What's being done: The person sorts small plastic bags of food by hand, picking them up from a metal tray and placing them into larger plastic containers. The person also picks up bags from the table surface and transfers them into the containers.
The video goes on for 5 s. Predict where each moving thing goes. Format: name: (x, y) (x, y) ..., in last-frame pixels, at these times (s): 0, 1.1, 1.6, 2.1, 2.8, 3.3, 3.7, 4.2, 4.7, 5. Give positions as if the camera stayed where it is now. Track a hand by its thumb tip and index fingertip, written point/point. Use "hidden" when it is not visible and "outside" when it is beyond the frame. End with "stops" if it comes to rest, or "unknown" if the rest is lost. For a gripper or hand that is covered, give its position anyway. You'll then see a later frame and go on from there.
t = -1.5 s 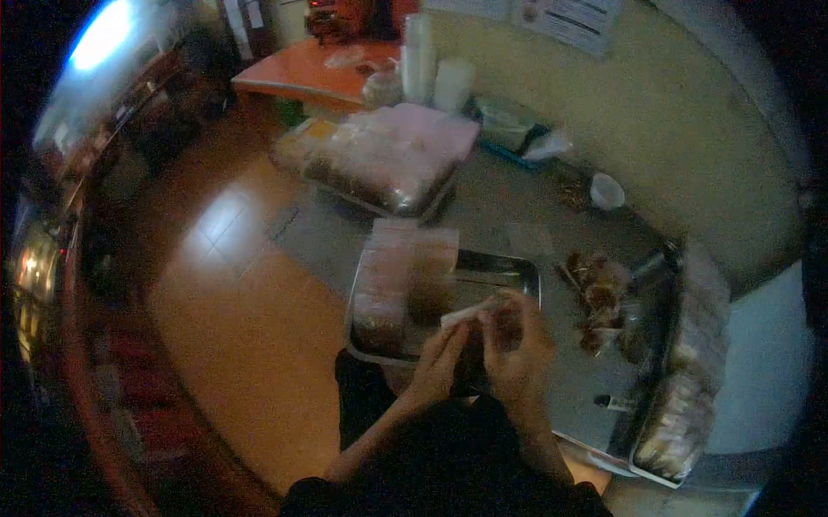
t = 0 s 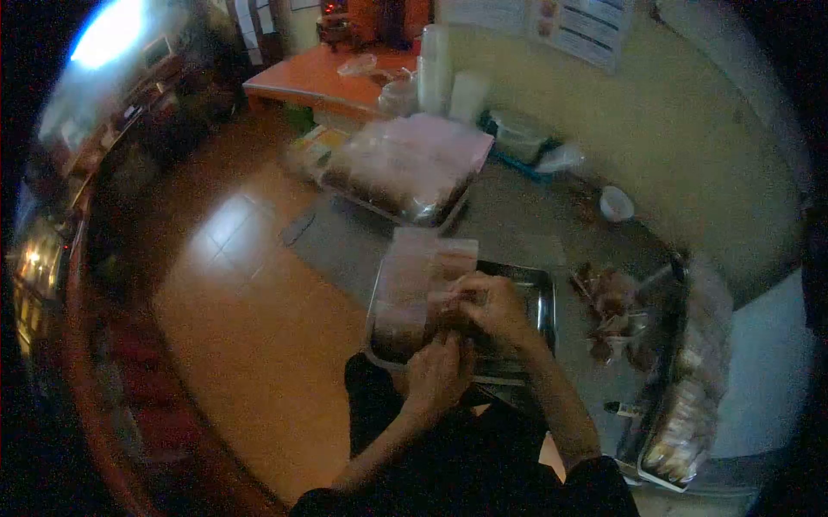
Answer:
bunch of small clear bags of brown food: hidden hidden (595, 343) (496, 315) (527, 323) (528, 307) (524, 312) (524, 309) (530, 321) (510, 309)
left hand: (469, 348)/(456, 339) (477, 335)/(460, 326) (595, 360)/(598, 324) (487, 302)/(498, 297) (520, 313)/(531, 308) (520, 294)/(535, 298) (516, 306)/(520, 305) (517, 310)/(525, 299) (517, 316)/(534, 302) (498, 307)/(514, 305)
right hand: (458, 305)/(457, 293) (616, 277)/(625, 262) (593, 338)/(595, 323) (601, 286)/(602, 279) (552, 303)/(551, 295) (632, 330)/(638, 311) (598, 339)/(596, 321) (567, 323)/(568, 323) (527, 305)/(539, 294) (580, 315)/(590, 307)

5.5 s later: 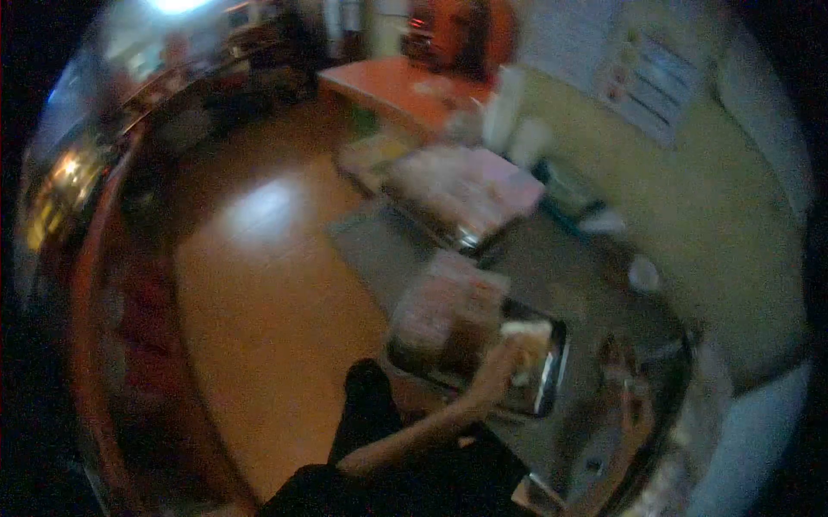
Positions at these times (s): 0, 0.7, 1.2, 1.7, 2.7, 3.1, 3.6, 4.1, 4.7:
bunch of small clear bags of brown food: (524, 348) (541, 383) (535, 389) (480, 383) (470, 352) (465, 352) (464, 350) (468, 343) (465, 352)
left hand: (515, 342)/(531, 349) (533, 359)/(548, 377) (534, 374)/(537, 381) (471, 380)/(474, 353) (493, 406)/(491, 389) (488, 388)/(479, 363) (474, 384)/(465, 373) (477, 390)/(464, 374) (510, 407)/(502, 404)
right hand: (626, 396)/(628, 398) (559, 371)/(560, 364) (561, 364)/(574, 363) (490, 372)/(496, 360) (479, 347)/(485, 340) (480, 338)/(488, 331) (480, 336)/(490, 323) (474, 343)/(504, 320) (617, 387)/(626, 368)

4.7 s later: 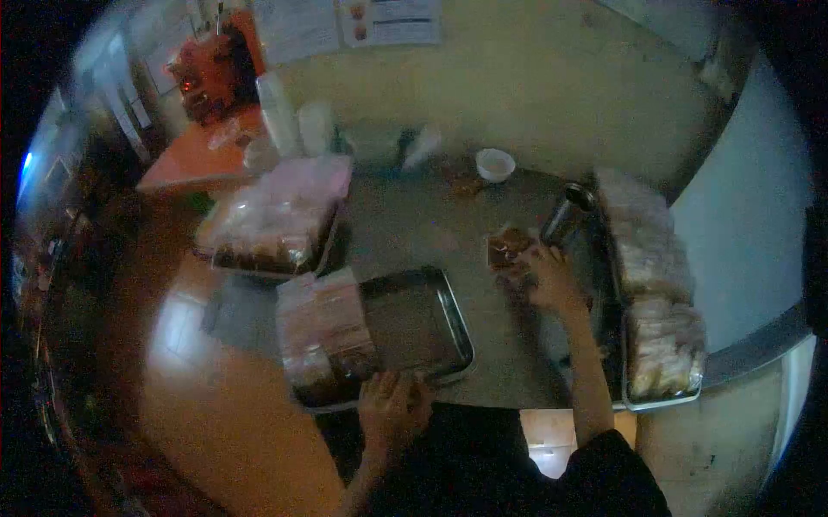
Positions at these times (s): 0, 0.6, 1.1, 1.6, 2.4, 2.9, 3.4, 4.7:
bunch of small clear bags of brown food: (520, 278) (520, 335) (479, 333) (480, 325) (462, 322) (425, 325) (414, 354) (341, 363)
left hand: (418, 381)/(410, 382) (514, 318)/(506, 307) (464, 319)/(494, 311) (447, 309)/(477, 302) (439, 308)/(453, 302) (410, 316)/(424, 313) (399, 342)/(419, 337) (377, 412)/(362, 396)
right hand: (530, 282)/(527, 260) (531, 316)/(533, 300) (564, 268)/(567, 261) (501, 297)/(498, 293) (593, 301)/(604, 304) (499, 313)/(493, 308) (421, 326)/(416, 321) (352, 354)/(351, 344)

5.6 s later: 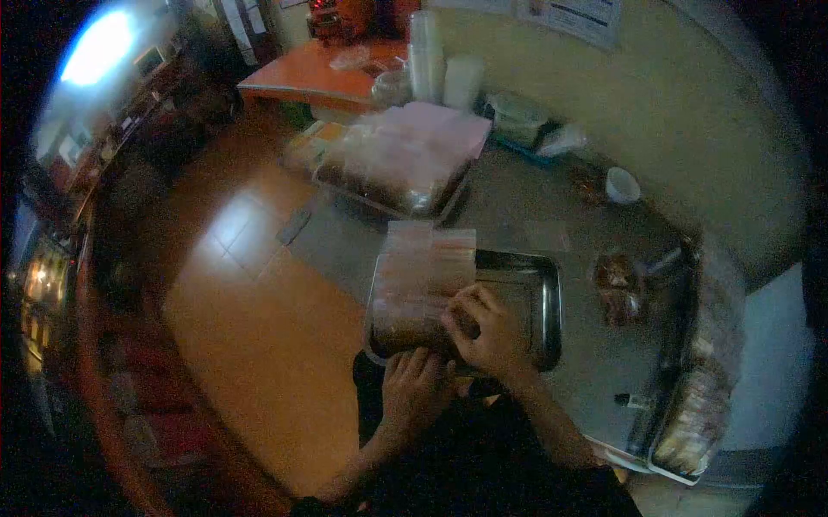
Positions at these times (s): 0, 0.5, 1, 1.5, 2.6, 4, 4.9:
bunch of small clear bags of brown food: (431, 326) (450, 336) stops
bunch of small clear bags of brown food: hidden hidden hidden hidden hidden (585, 309) (521, 296)
left hand: (451, 370)/(439, 359) (435, 302)/(433, 284) (447, 238)/(446, 229) (411, 221)/(412, 205) (381, 228)/(384, 228) (578, 317)/(569, 286) (516, 293)/(527, 284)
right hand: (448, 318)/(455, 308) (480, 268)/(482, 254) (449, 274)/(445, 260) (475, 274)/(460, 265) (481, 274)/(474, 263) (603, 298)/(604, 283) (612, 264)/(620, 250)

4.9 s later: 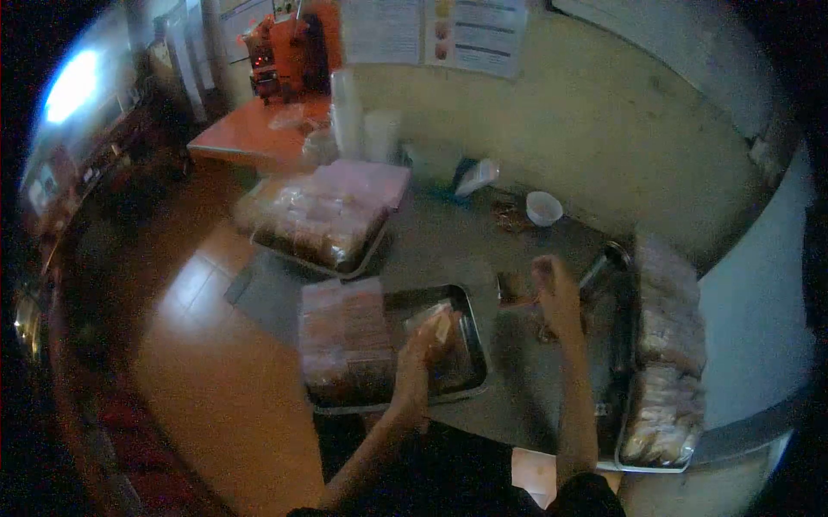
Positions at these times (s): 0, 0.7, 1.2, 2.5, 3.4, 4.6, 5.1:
bunch of small clear bags of brown food: (435, 330) (432, 333) (458, 355) (453, 351) (449, 344) (446, 340) (446, 330)
left hand: (426, 328)/(441, 318) (412, 322)/(439, 317) (444, 342)/(465, 337) (439, 340)/(462, 330) (429, 336)/(445, 333) (428, 337)/(440, 331) (428, 323)/(441, 319)
right hand: (529, 285)/(536, 270) (520, 310)/(515, 299) (473, 330)/(474, 322) (470, 325)/(467, 318) (552, 321)/(552, 311) (570, 293)/(583, 288) (574, 294)/(573, 291)

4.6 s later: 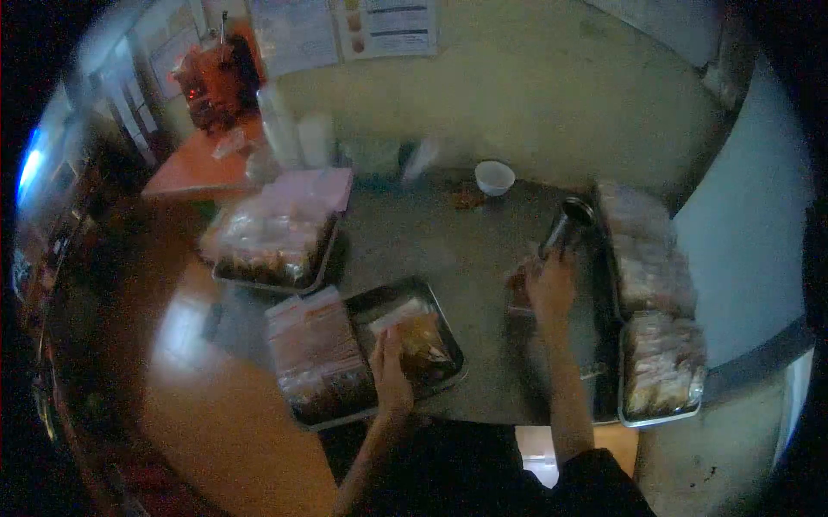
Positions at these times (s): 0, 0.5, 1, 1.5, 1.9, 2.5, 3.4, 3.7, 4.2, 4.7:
bunch of small clear bags of brown food: (411, 335) (410, 324) (418, 334) (439, 330) (443, 342) (390, 323) (377, 318) stops
small clear packets of reddish-brown food: (466, 195) (466, 195) (466, 195) (466, 195) (466, 195) (466, 195) (466, 195) (466, 195) (463, 187) (507, 300)
left hand: (391, 336)/(405, 327) (387, 323)/(403, 314) (398, 329)/(423, 324) (424, 334)/(432, 317) (413, 375)/(414, 322) (440, 409)/(446, 391) (410, 337)/(402, 328) (404, 334)/(396, 331) (422, 336)/(413, 322) (421, 345)/(417, 340)
right hand: (534, 259)/(547, 251) (536, 261)/(534, 258) (424, 313)/(428, 306) (417, 319)/(425, 307) (447, 309)/(443, 308) (380, 310)/(384, 302) (373, 302)/(378, 294) (401, 259)/(405, 240) (455, 196)/(453, 179) (499, 316)/(499, 307)

